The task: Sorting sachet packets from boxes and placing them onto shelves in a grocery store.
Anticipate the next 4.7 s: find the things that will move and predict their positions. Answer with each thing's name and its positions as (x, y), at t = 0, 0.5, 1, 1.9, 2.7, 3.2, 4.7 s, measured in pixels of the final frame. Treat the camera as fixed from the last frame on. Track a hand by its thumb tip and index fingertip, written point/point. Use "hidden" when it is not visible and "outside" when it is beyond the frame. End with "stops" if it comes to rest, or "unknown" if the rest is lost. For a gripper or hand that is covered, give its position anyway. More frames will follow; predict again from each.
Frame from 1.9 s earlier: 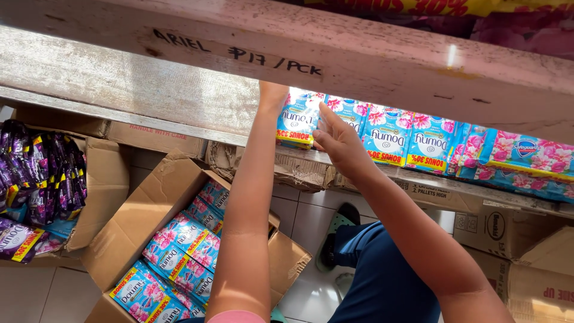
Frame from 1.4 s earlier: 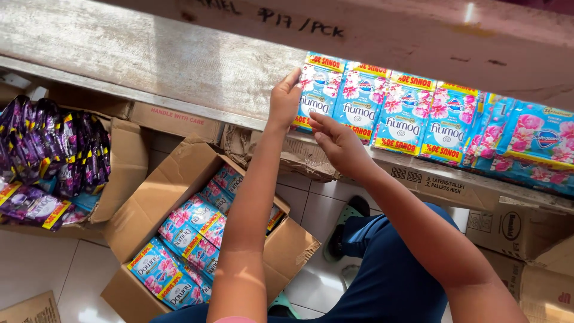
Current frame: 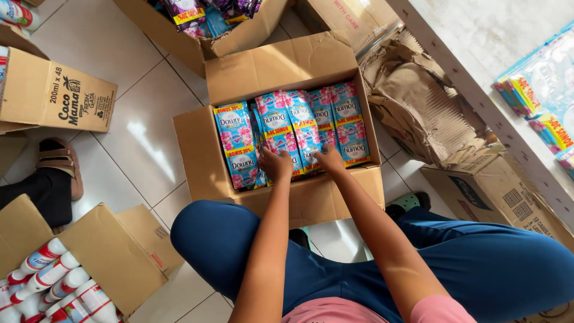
stack of blue Downy sachets: (303, 128) (303, 128) (314, 118) (304, 132) (307, 137) (313, 146) (353, 169)
left hand: (282, 150)/(263, 145) (288, 140)/(285, 134) (299, 144)/(305, 144) (295, 150)/(282, 148) (310, 165)/(291, 157) (314, 164)/(310, 159) (331, 147)/(327, 130)
right hand: (312, 152)/(323, 146) (317, 150)/(316, 152) (336, 133)/(331, 135) (319, 153)/(317, 155) (316, 164)/(318, 168) (331, 157)/(325, 164) (368, 204)/(369, 182)

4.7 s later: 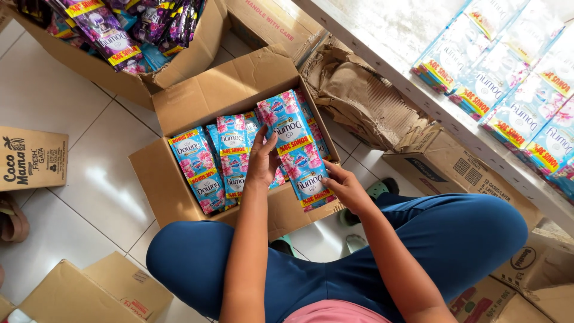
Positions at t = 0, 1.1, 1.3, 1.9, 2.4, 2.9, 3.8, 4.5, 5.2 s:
stack of blue Downy sachets: (295, 148) (403, 60) (418, 37) (416, 47) (410, 58) (414, 45) (437, 20) (430, 17) (430, 17)
stack of blue Downy sachets: (233, 153) (233, 153) (233, 153) (233, 153) (233, 153) (233, 153) (233, 153) (233, 153) (249, 137)
left hand: (275, 135)/(270, 122) (409, 18)/(404, 9) outside outside (444, 0)/outside (419, 14)/(415, 17) (401, 42)/(403, 22) (251, 115)/(249, 108) (233, 146)/(231, 146)
right hand: (322, 179)/(320, 160) (411, 116)/(419, 89) (418, 96)/(429, 70) (425, 77)/(449, 49) (435, 69)/(440, 48) (432, 77)/(435, 66) (402, 81)/(403, 69) (309, 134)/(304, 125) (256, 156)/(259, 159)

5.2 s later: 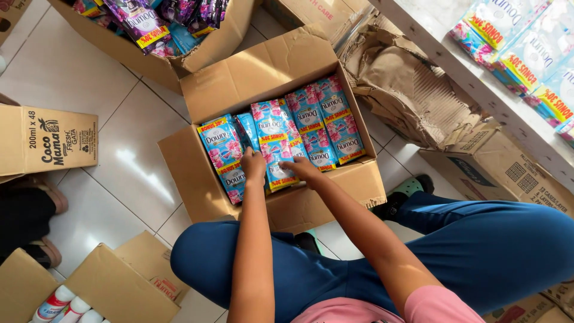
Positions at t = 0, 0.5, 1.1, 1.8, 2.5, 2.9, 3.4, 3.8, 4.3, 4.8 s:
stack of blue Downy sachets: (274, 144) (277, 144) (271, 152) (273, 152) (273, 153) (268, 151) (259, 152) (263, 153) (311, 170) (361, 193)
left hand: (256, 150)/(253, 149) (245, 143)/(239, 142) (260, 135)/(235, 138) (243, 138)/(243, 153) (262, 135)/(257, 136) (262, 133)/(253, 124) (255, 136)/(247, 126) (251, 139)/(249, 124) (286, 130)/(290, 127) (304, 143)/(326, 133)
right hand: (280, 163)/(282, 165) (288, 162)/(287, 158) (282, 173)/(280, 163) (285, 175)/(281, 168) (287, 177)/(281, 167) (285, 176)/(284, 160) (274, 176)/(288, 137) (278, 180)/(283, 147) (324, 197)/(332, 169) (370, 219)/(375, 175)

